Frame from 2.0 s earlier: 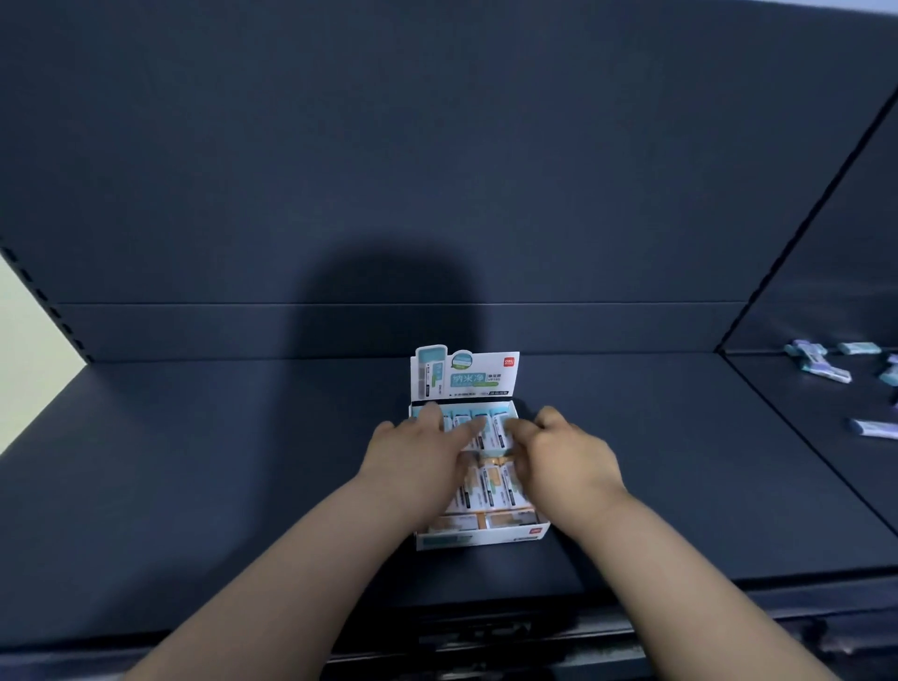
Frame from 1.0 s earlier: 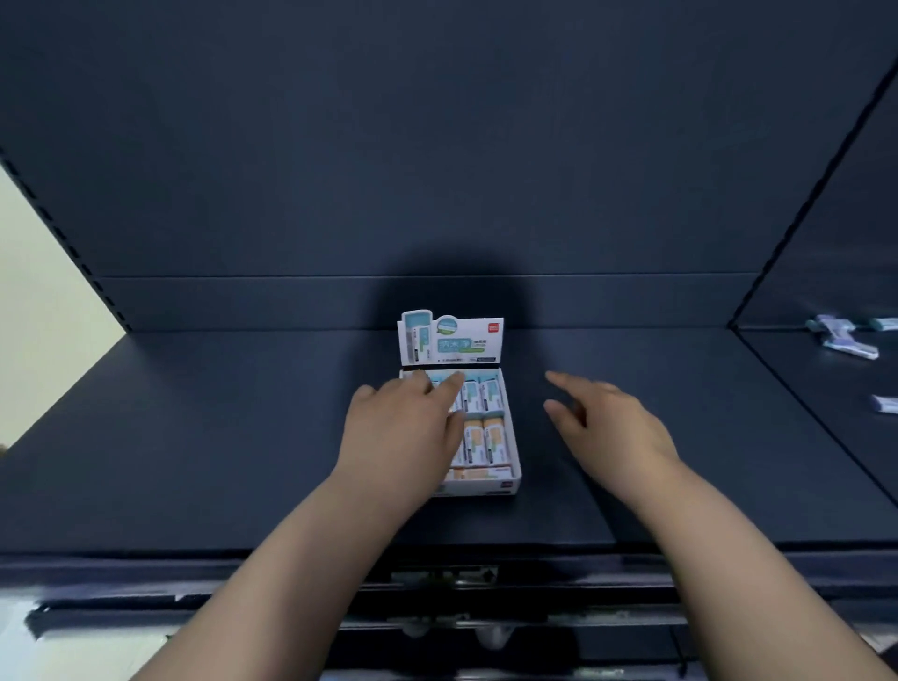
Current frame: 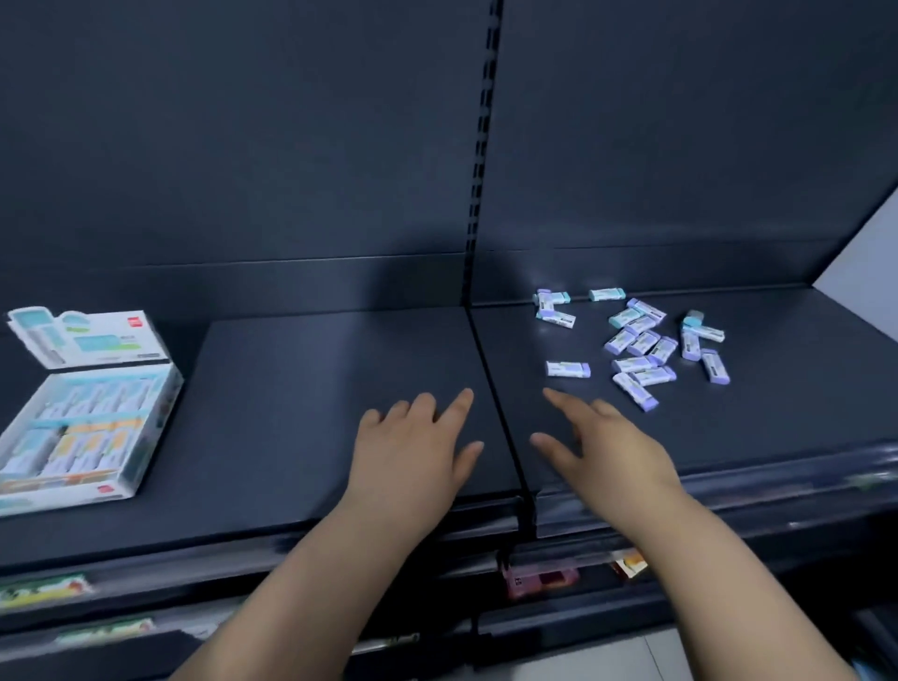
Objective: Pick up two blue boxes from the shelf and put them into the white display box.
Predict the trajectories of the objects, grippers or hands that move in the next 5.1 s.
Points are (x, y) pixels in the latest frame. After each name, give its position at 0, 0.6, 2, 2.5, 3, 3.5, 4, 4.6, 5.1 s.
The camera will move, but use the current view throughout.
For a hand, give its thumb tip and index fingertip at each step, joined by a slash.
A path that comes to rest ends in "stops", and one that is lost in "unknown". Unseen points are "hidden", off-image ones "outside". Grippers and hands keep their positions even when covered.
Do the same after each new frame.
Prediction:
small blue and white box: (706, 333) (706, 333) (707, 325) (687, 372) (691, 376) (700, 393) (692, 401) (690, 402) (678, 408)
small blue and white box: (693, 319) (693, 319) (693, 319) (693, 319) (696, 315) (721, 320) (737, 398) (730, 397) (716, 401)
left hand: (483, 429)/(472, 365) (567, 377)/(557, 329) (689, 345)/(663, 312) (700, 376)/(657, 335) (712, 381)/(670, 342) (725, 402)/(684, 354) (709, 411)/(682, 359) (718, 417)/(680, 359) (709, 419)/(663, 363)
right hand: (533, 426)/(544, 375) (619, 374)/(624, 338) (711, 335)/(724, 337) (711, 330)/(706, 324) (685, 327)/(689, 300) (727, 325)/(720, 323) (735, 403)/(720, 384) (733, 417)/(691, 367) (721, 424)/(686, 372)

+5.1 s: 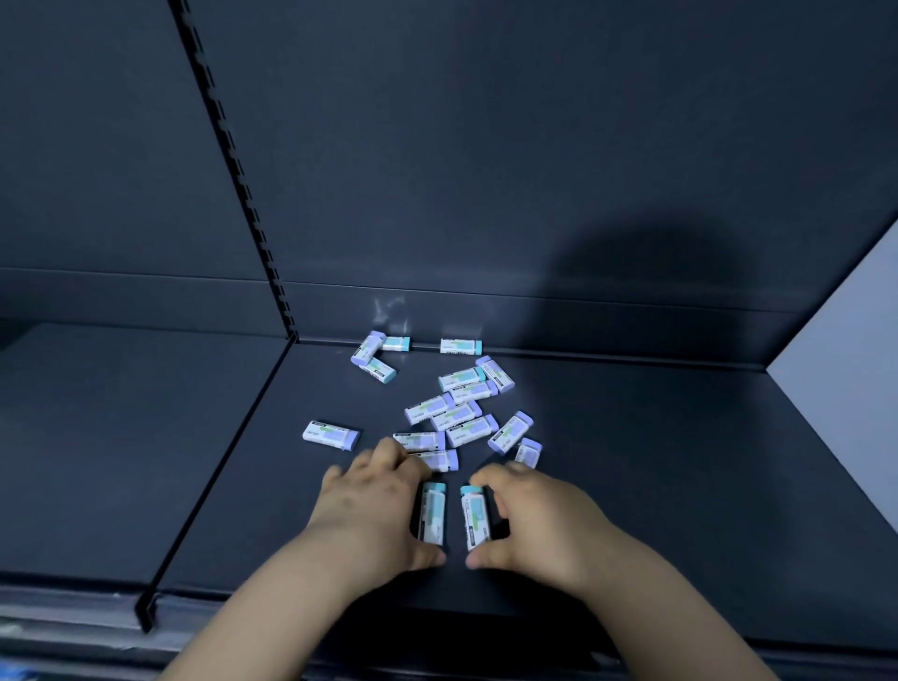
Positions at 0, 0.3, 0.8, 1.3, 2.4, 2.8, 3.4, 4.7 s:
small blue and white box: (432, 514) (438, 515) (441, 511) (273, 461) outside outside outside hidden
small blue and white box: (476, 517) (462, 518) (485, 513) (328, 471) outside outside outside hidden
left hand: (455, 540)/(442, 449) (454, 544)/(440, 466) (464, 546)/(458, 456) (339, 500)/(338, 410) outside outside outside outside
right hand: (459, 553)/(460, 469) (447, 553)/(446, 467) (468, 552)/(473, 464) (325, 512)/(345, 422) outside outside outside outside

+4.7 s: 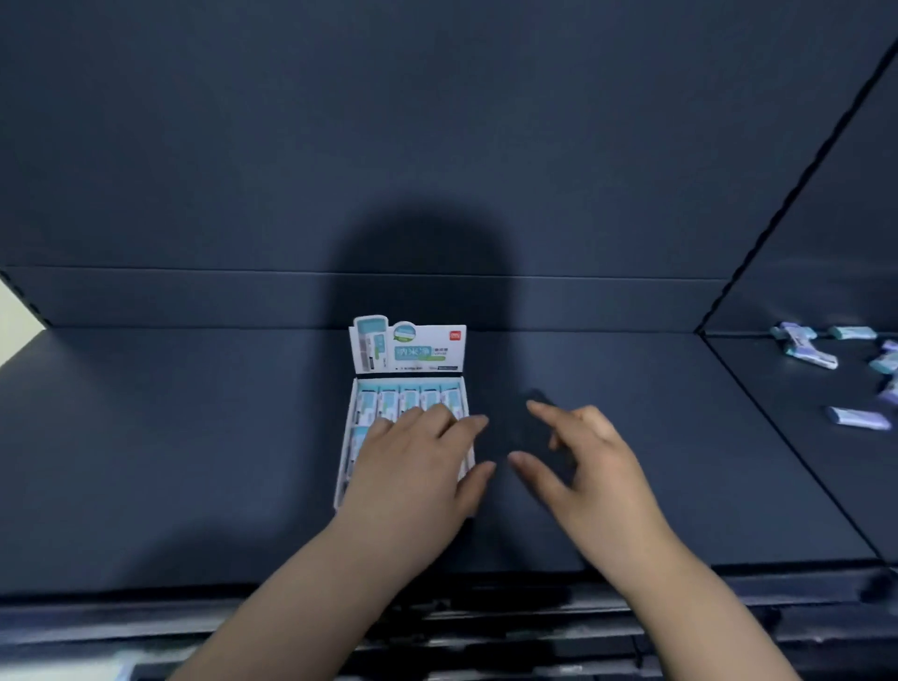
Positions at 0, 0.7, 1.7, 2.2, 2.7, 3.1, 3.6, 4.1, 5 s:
small blue and white box: (814, 355) (814, 355) (814, 355) (814, 355) (814, 355) (829, 364) outside (897, 384) (854, 512)
small blue and white box: (885, 362) (885, 362) (885, 362) (885, 362) (884, 362) (869, 362) outside outside (865, 508)
left hand: (490, 463)/(476, 430) (858, 564)/(806, 481) (855, 504)/(820, 451) outside/(872, 347) (854, 366)/(791, 337) (857, 378)/(799, 342) outside/(897, 327) outside/(891, 348) outside/(832, 467)
right hand: (502, 453)/(520, 395) (889, 578)/(869, 495) outside outside (895, 352)/(885, 338) (881, 368)/(859, 335) outside outside (893, 561)/(855, 454)

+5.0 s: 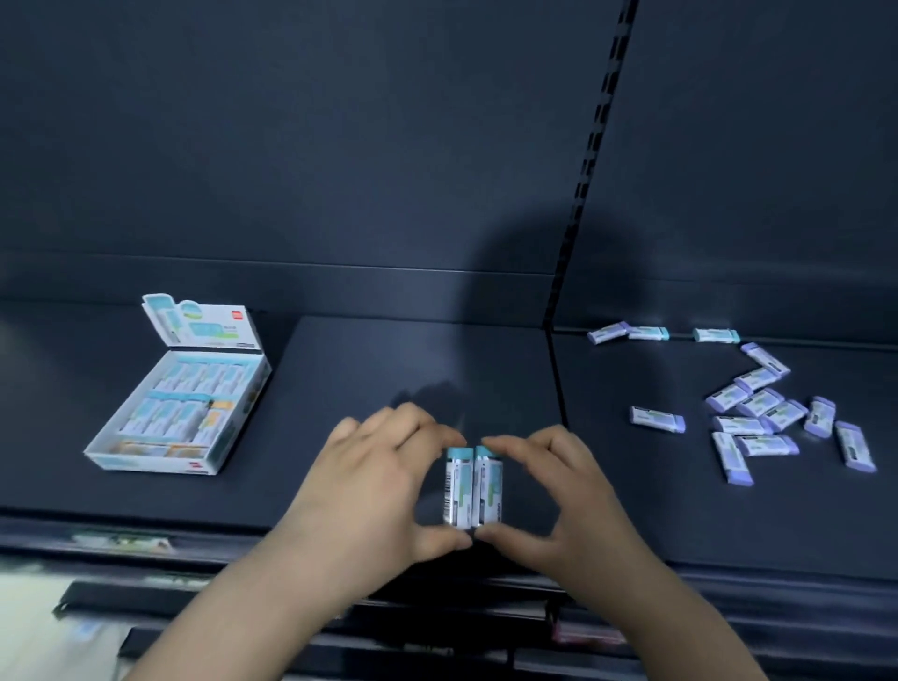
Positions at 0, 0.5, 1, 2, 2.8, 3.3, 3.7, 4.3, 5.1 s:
small blue and white box: (457, 487) (260, 443) (156, 407) (210, 420) (211, 420) (211, 420) (211, 420) (211, 420) hidden
small blue and white box: (487, 487) (284, 440) (128, 382) (220, 417) (222, 419) (222, 419) (222, 419) hidden hidden
left hand: (479, 547)/(464, 447) (253, 493)/(271, 408) (122, 433)/(172, 390) (194, 427)/(219, 376) (109, 374)/(128, 356) (205, 357)/(222, 321) (430, 408)/(431, 365) (496, 451)/(491, 416) (644, 423)/(632, 393)
right hand: (471, 534)/(478, 435) (256, 488)/(279, 395) (71, 421)/(133, 347) (195, 415)/(217, 366) (234, 398)/(264, 357) (315, 402)/(343, 356) (509, 427)/(524, 378) (588, 460)/(606, 414) (710, 418)/(716, 379)

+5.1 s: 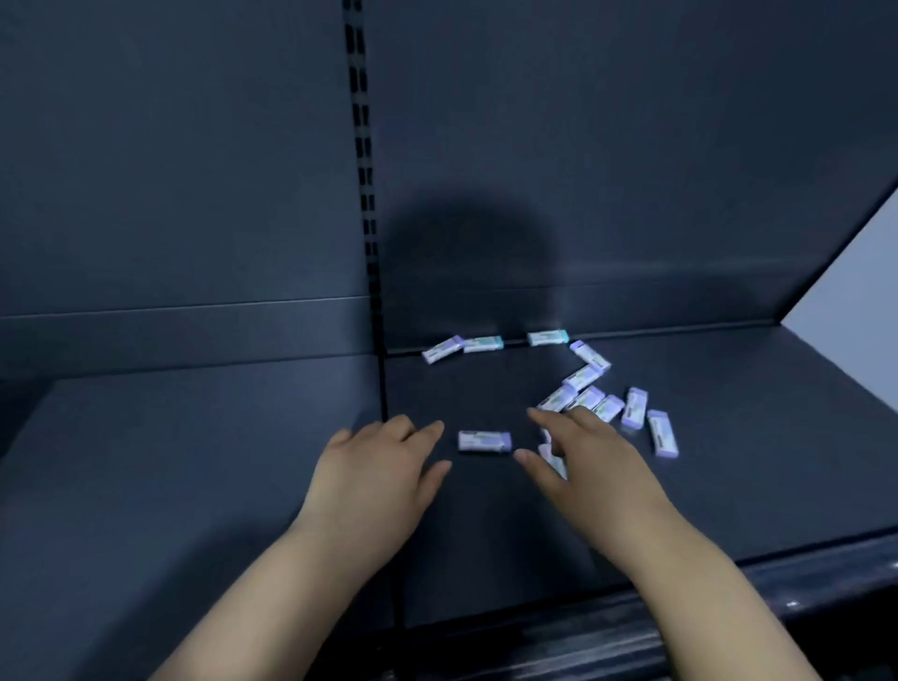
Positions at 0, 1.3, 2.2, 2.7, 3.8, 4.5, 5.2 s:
small blue and white box: (483, 344) (494, 344) (513, 379) (524, 382) (310, 442) (94, 504) outside
small blue and white box: (547, 337) (539, 343) (525, 365) (535, 366) (377, 429) (209, 482) outside
left hand: (448, 460)/(443, 423) (484, 347)/(479, 324) (503, 372)/(519, 341) (513, 368)/(518, 350) (289, 480)/(299, 442) (67, 533)/(90, 492) outside
right hand: (514, 442)/(524, 394) (537, 337)/(539, 332) (523, 364)/(532, 353) (534, 360)/(533, 354) (364, 451)/(369, 426) (194, 518)/(185, 479) outside

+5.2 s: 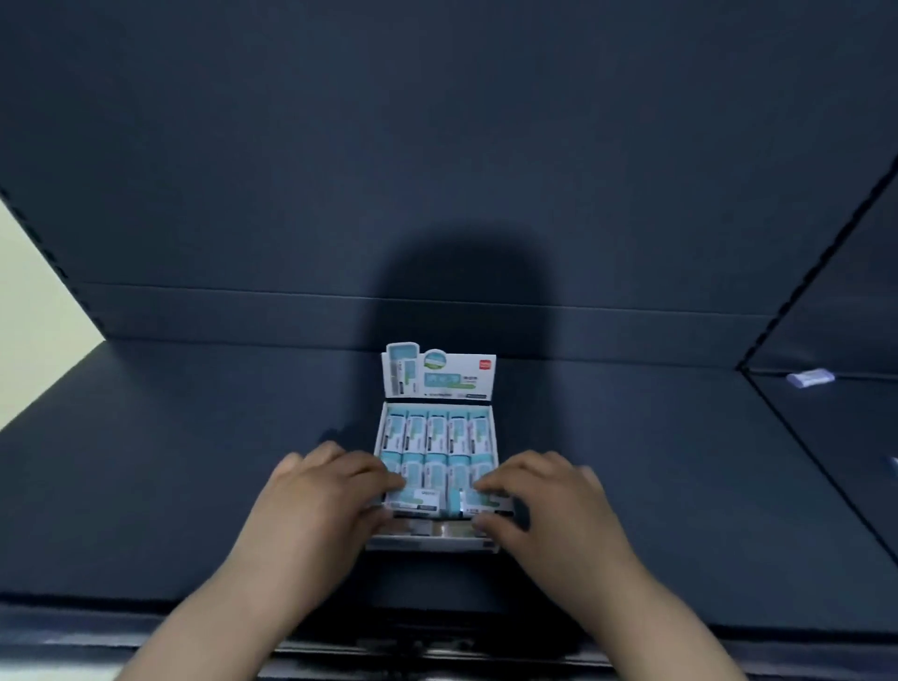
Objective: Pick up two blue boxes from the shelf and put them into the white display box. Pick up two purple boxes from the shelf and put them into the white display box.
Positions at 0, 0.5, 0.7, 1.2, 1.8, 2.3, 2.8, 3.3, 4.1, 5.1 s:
small blue and white box: (411, 500) (402, 520) (408, 522) (395, 530) (395, 530) (395, 530) (395, 530) (395, 530) hidden hidden
small blue and white box: (485, 501) (466, 513) (455, 523) (462, 531) (462, 531) (462, 531) (462, 531) (462, 531) hidden hidden
left hand: (389, 527)/(402, 495) (379, 568)/(394, 528) (368, 554)/(397, 547) (374, 498)/(396, 453) (378, 458)/(387, 416) (543, 521)/(526, 478) (799, 611)/(757, 562) (854, 562)/(817, 507) outside outside
right hand: (464, 502)/(461, 465) (452, 499)/(451, 473) (467, 498)/(443, 484) (489, 473)/(476, 427) (489, 476)/(488, 466) (586, 518)/(608, 456) (870, 596)/(834, 508) outside outside outside

